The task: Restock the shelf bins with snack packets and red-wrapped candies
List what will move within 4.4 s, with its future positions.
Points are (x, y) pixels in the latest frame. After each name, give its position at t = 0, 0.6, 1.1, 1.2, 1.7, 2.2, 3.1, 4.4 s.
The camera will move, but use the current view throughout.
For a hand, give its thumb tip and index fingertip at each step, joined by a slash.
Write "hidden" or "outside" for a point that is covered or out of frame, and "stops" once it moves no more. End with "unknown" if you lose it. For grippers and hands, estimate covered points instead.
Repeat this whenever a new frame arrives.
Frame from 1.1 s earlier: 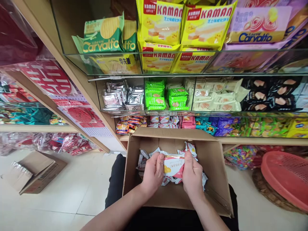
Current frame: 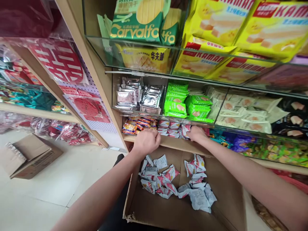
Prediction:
open cardboard box of snacks: (184, 186) (184, 184) (185, 184) (186, 184) (187, 187) (189, 191) (193, 190) (193, 190)
white and pink snack packet: hidden hidden hidden hidden hidden (174, 172) (190, 173) (190, 186)
left hand: (159, 134)/(155, 138) (159, 134)/(156, 138) (159, 134)/(156, 137) (159, 134)/(156, 138) (160, 134)/(155, 137) (160, 134)/(158, 135) (196, 186)/(191, 175) (181, 167)/(181, 159)
right hand: (188, 133)/(189, 133) (184, 128)/(183, 127) (183, 127)/(181, 126) (183, 129)/(181, 127) (178, 183)/(175, 178) (177, 175)/(177, 173) (206, 176)/(192, 171) (201, 179)/(198, 163)

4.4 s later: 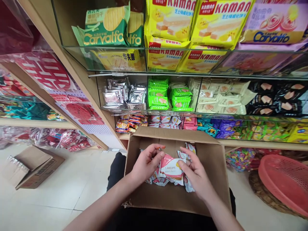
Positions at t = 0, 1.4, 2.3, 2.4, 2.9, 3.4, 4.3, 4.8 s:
white and pink snack packet: (171, 168) (173, 128) hidden hidden hidden hidden hidden hidden
white and pink snack packet: hidden hidden hidden hidden hidden (188, 150) (175, 169) (167, 152)
left hand: (162, 153)/(164, 147) (148, 130)/(146, 134) (148, 130)/(145, 134) (147, 130)/(145, 134) (147, 130)/(145, 134) (148, 130)/(145, 134) (172, 150)/(171, 156) (165, 153)/(168, 147)
right hand: (181, 161)/(181, 149) (170, 120)/(168, 121) (172, 130)/(173, 129) (172, 130)/(173, 128) (171, 128)/(172, 129) (184, 155)/(185, 148) (187, 157)/(180, 163) (171, 170)/(168, 158)

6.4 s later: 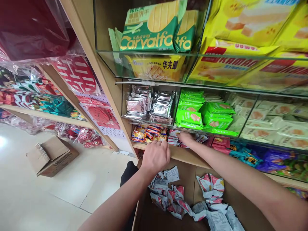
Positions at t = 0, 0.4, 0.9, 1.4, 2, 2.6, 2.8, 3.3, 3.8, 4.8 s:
open cardboard box of snacks: (200, 199) (201, 202) (203, 206) (206, 216) (216, 225) (216, 225) (216, 225) (216, 225) (216, 225) (204, 208)
white and pink snack packet: hidden hidden hidden (179, 196) (213, 224) (214, 206) (211, 213) (214, 212) (214, 214) (189, 138)
left hand: (168, 147)/(166, 150) (168, 147)/(166, 150) (168, 147)/(165, 150) (169, 148)/(165, 151) (207, 201)/(204, 198) (209, 195)/(207, 195) (216, 205)/(208, 203) (212, 199)/(204, 206) (205, 197)/(201, 201) (174, 145)/(169, 148)
right hand: (176, 134)/(178, 133) (176, 135)/(179, 133) (180, 139)/(182, 137) (180, 208)/(180, 191) (212, 219)/(208, 205) (224, 210)/(214, 207) (226, 213)/(218, 208) (229, 200)/(216, 200) (236, 206)/(222, 197) (190, 138)/(188, 134)

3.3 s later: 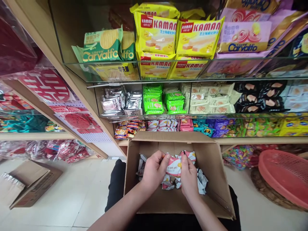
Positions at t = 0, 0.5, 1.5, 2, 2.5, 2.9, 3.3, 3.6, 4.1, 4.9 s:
open cardboard box of snacks: (176, 174) (176, 174) (171, 168) (171, 165) (173, 168) (173, 169) (175, 175) (177, 172) stops
white and pink snack packet: (174, 166) (173, 167) (163, 127) hidden hidden hidden hidden hidden hidden hidden
white and pink snack packet: hidden hidden (163, 180) (163, 180) (163, 180) (163, 180) (163, 183) (170, 168) (173, 163) (172, 164)
left hand: (169, 156)/(166, 164) (165, 156)/(165, 162) (147, 131)/(144, 135) (146, 131)/(145, 136) (146, 131)/(145, 135) (146, 131)/(144, 136) (147, 132)/(144, 136) (152, 139)/(153, 132) (167, 151)/(160, 161) (172, 166)/(166, 144)
right hand: (183, 156)/(178, 161) (184, 157)/(180, 156) (164, 126)/(163, 124) (164, 123)/(165, 122) unknown

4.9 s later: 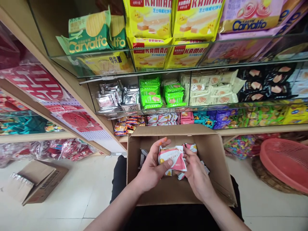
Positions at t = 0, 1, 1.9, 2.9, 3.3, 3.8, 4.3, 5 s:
open cardboard box of snacks: (178, 167) (173, 166) (169, 155) (171, 156) (177, 164) stops
white and pink snack packet: (172, 158) (187, 123) hidden hidden hidden hidden hidden hidden
white and pink snack packet: (155, 153) (155, 153) (155, 153) (155, 153) (155, 153) (160, 156) (163, 159) (169, 156)
left hand: (172, 161)/(166, 139) (144, 131)/(144, 128) (139, 129)/(139, 134) (138, 128)/(139, 134) (140, 129)/(140, 134) (140, 128)/(140, 134) (150, 148)/(157, 147) (159, 146)/(158, 154)
right hand: (189, 159)/(180, 150) (185, 129)/(187, 122) unknown

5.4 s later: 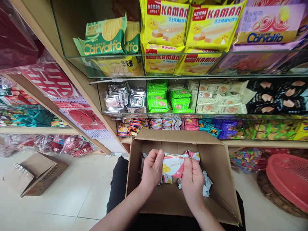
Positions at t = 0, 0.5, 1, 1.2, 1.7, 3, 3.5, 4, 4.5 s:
open cardboard box of snacks: (181, 176) (181, 176) (181, 176) (181, 176) (175, 167) (173, 157) stops
white and pink snack packet: (173, 166) (169, 162) (176, 165) (172, 160) (175, 127) (155, 129) stops
left hand: (162, 152)/(161, 160) (172, 160)/(165, 156) (170, 161)/(163, 149) (166, 154)/(162, 149) (146, 130)/(146, 133) (147, 134)/(146, 138) stops
right hand: (187, 159)/(182, 163) (182, 159)/(181, 154) (182, 153)/(179, 153) (180, 154)/(181, 155) (177, 128)/(179, 124) (157, 132)/(157, 124) (157, 131)/(157, 129) stops

